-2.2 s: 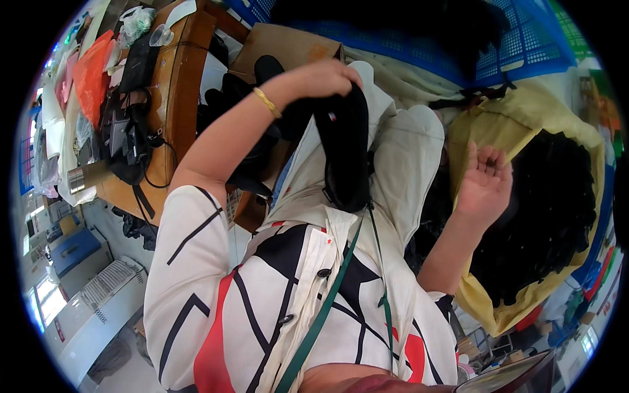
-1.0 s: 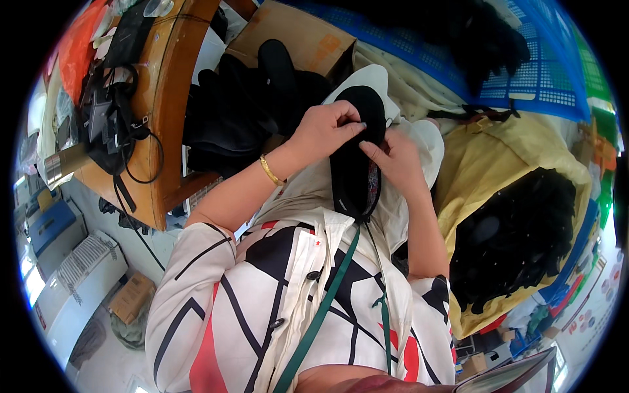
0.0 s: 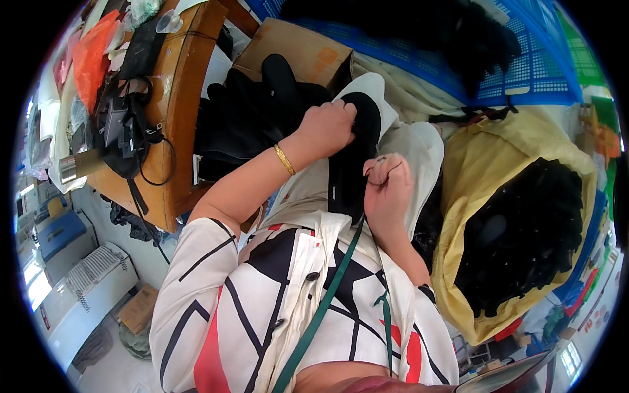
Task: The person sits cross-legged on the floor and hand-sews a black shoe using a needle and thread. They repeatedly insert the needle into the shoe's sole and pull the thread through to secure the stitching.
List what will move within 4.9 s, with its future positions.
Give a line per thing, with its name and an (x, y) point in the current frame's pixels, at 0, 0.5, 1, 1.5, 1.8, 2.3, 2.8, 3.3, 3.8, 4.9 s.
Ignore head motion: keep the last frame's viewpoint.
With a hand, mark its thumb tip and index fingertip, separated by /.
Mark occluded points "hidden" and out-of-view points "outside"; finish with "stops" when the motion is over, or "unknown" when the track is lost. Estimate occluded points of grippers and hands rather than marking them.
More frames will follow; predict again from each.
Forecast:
black cloth shoe: (352, 157) (352, 157) (349, 158) (349, 157) (349, 157) (349, 158) (354, 157) (355, 159) (355, 158) (340, 200)
needle with black thread: (374, 169) (359, 245) (358, 133) (353, 131) (354, 129) (353, 128) (358, 116) (427, 124) (392, 109) (392, 174)
left hand: (348, 134)/(343, 119) (373, 136)/(350, 112) (351, 121)/(342, 123) (350, 121)/(344, 121) (348, 117)/(345, 123) (348, 117)/(346, 123) (351, 119)/(348, 123) (357, 119)/(349, 125) (356, 121)/(359, 111) (359, 174)/(375, 170)
right hand: (391, 161)/(388, 177) (366, 263)/(355, 255) (361, 146)/(360, 144) (360, 143)/(358, 141) (358, 135)/(360, 133) (360, 135)/(361, 132) (367, 117)/(369, 117) (448, 110)/(444, 115) (387, 126)/(385, 113) (411, 169)/(401, 174)

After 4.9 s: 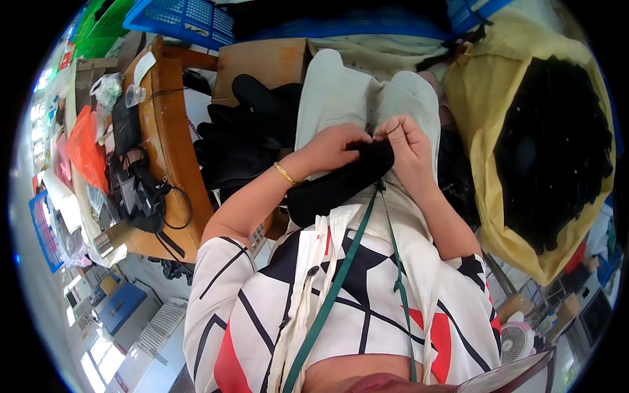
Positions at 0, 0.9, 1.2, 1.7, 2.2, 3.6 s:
needle with black thread: (376, 136) (365, 135) (355, 142) (446, 130) (484, 137) (429, 122)
left hand: (355, 149)/(368, 140) (358, 147)/(353, 147) (358, 147)/(357, 151) (352, 143)/(341, 149) (362, 145)/(350, 134) (358, 139)/(356, 143)
right hand: (392, 123)/(385, 132) (379, 136)/(379, 136) (364, 144)/(365, 141) (448, 126)/(446, 129) (499, 134)/(495, 133) (438, 111)/(433, 111)

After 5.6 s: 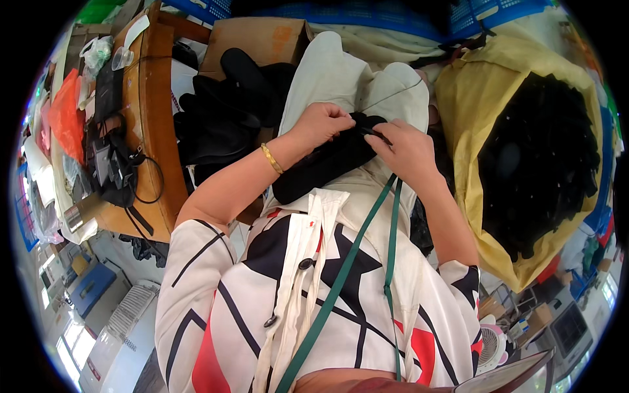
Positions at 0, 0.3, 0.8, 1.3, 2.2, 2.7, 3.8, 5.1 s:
black cloth shoe: (330, 160) (327, 159) (329, 161) (332, 157) (337, 124) (594, 183) hidden hidden
needle with black thread: (395, 94) (395, 94) (395, 94) (481, 111) hidden hidden (438, 124) (413, 111)
small black bow with bead: hidden hidden hidden hidden hidden hidden (354, 137) (370, 124)
thread snips on green ribbon: (375, 135) (365, 130) (381, 135) (368, 157) stops
left hand: (354, 122)/(350, 125) (354, 122)/(349, 126) (353, 133)/(348, 134) (347, 148)/(340, 148) (359, 136)/(356, 130) (349, 104)/(346, 103) (303, 67)/(295, 65) (366, 117)/(365, 114)
right hand: (374, 138)/(382, 137) (365, 134)/(371, 129) (367, 132)/(377, 125) (503, 110)/(499, 112) (382, 127)/(375, 135) (538, 180)/(528, 161) (443, 123)/(448, 126) (385, 124)/(383, 116)

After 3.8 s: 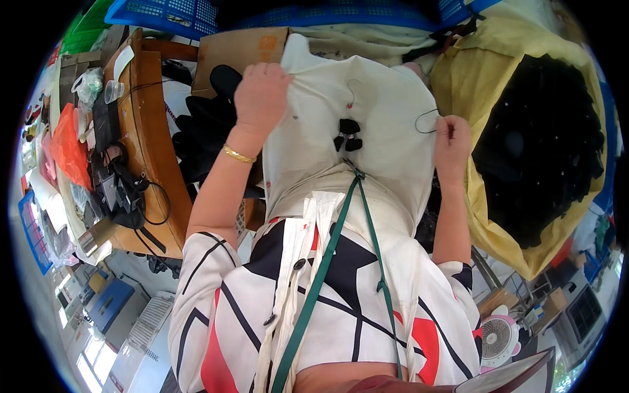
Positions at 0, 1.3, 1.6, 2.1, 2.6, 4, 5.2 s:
needle with black thread: (432, 122) (402, 114) (392, 111) (368, 145) (362, 149) (356, 156) (344, 158)
small black bow with bead: (348, 143) (360, 131) (356, 130) (350, 145) (348, 150) (349, 162) (350, 156)
left hand: (288, 79)/(281, 78) (354, 126)/(354, 121) (352, 136)/(354, 126) (340, 148)/(350, 136) (340, 153)/(348, 141) (340, 166)/(347, 157) (349, 168)/(353, 157)
right hand: (439, 120)/(444, 122) (376, 130)/(373, 121) (381, 135)/(378, 128) (376, 149)/(368, 143) (374, 155)/(362, 150) (362, 164)/(357, 162) (355, 158)/(356, 158)

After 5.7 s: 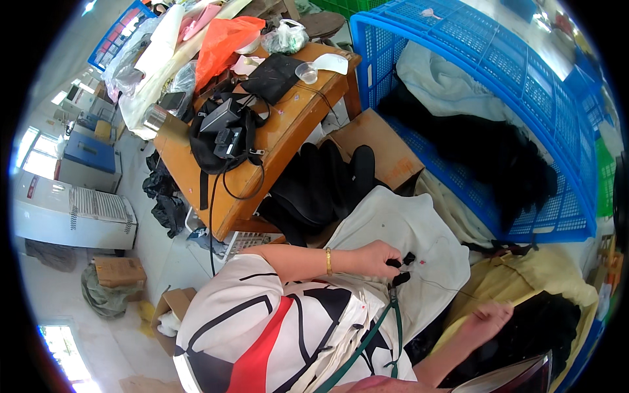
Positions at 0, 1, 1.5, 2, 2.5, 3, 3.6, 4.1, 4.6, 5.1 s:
black cloth shoe: hidden (347, 184) (383, 248) (385, 249) (386, 250) (387, 251) (383, 250) (385, 249) (382, 250) (381, 253)
needle with black thread: (482, 305) (421, 273) (408, 265) (399, 260) (394, 260) (393, 261) (391, 262) (416, 259) (398, 251) (397, 261)
small black bow with bead: (397, 270) (418, 273) (403, 264) hidden hidden hidden hidden hidden hidden hidden
left hand: (396, 273)/(396, 269) (347, 195)/(348, 178) (386, 270)/(392, 259) (395, 252)/(395, 250) (395, 253)/(395, 251) (395, 255)/(396, 252) (390, 253)/(390, 254) (394, 260)/(399, 252) (395, 267)/(399, 256) (390, 273)/(391, 270)
right hand: (499, 304)/(497, 303) (420, 279)/(423, 271) (403, 270)/(406, 264) (403, 268)/(402, 265) (399, 272)/(399, 267) (398, 270)/(398, 266) (395, 269)/(396, 265) (420, 265)/(430, 257) (450, 272)/(466, 270) (397, 268)/(402, 267)

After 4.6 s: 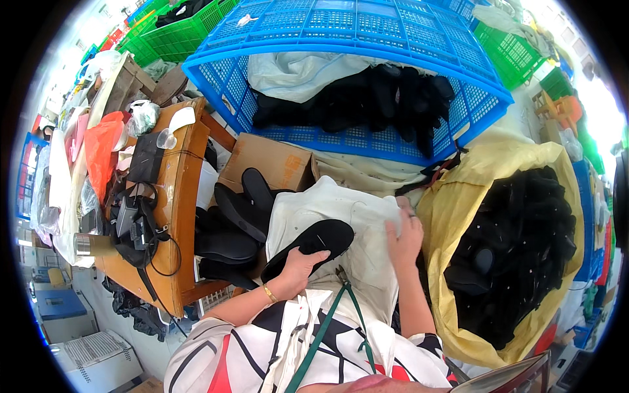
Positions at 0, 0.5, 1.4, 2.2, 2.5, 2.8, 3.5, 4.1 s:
black cloth shoe: (309, 248) (309, 250) (346, 245) stops
needle with black thread: (323, 239) (329, 248) (407, 248) (405, 259) (410, 265) (415, 268) (402, 268) (347, 272)
left hand: (328, 254)/(328, 242) (330, 261)/(330, 258) (351, 269)/(348, 257) (340, 274)/(346, 257) (338, 271)/(331, 257) (331, 277)/(326, 265) (339, 267)/(338, 267) (337, 261)/(339, 266)
right hand: (386, 227)/(401, 215) (331, 254)/(335, 250) (431, 238)/(428, 244) (421, 253)/(419, 258) (426, 260)/(425, 265) (430, 262)/(428, 267) (412, 268)/(411, 264) (355, 279)/(353, 273)

